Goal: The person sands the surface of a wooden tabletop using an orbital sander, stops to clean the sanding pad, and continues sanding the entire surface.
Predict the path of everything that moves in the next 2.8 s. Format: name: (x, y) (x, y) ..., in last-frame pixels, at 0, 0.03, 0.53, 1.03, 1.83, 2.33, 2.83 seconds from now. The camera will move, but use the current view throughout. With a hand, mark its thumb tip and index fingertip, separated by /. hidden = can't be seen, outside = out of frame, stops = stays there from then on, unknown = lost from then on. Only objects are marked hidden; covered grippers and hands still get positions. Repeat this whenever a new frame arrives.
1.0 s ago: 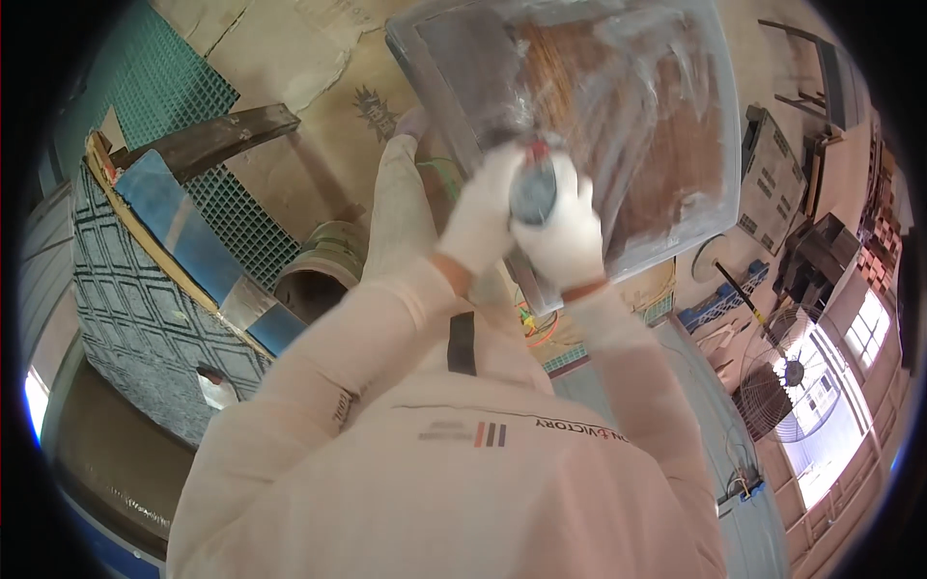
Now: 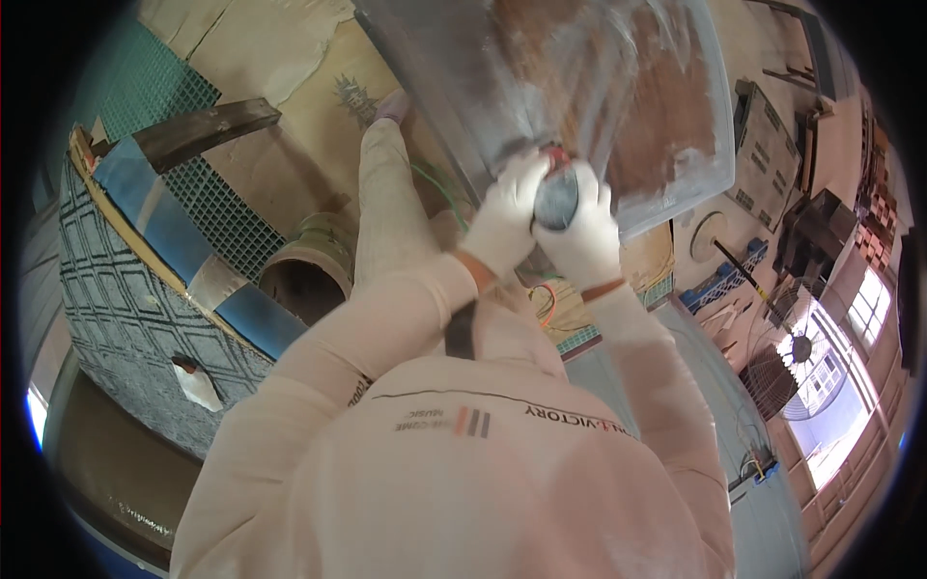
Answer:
red and gray orbital sander: (553, 191) (554, 206) (510, 110) (551, 221) (577, 272) (541, 219) (522, 167)
left hand: (542, 200)/(552, 159) (544, 216)/(555, 177) (516, 135)/(508, 82) (548, 238)/(553, 192) (557, 280)/(583, 247) (310, 85)/(280, 67) (362, 168)/(346, 142)
right hand: (534, 216)/(571, 162) (537, 233)/(575, 179) (497, 142)/(535, 81) (536, 245)/(571, 196) (554, 288)/(597, 251) (527, 237)/(570, 199) (516, 187)/(555, 142)

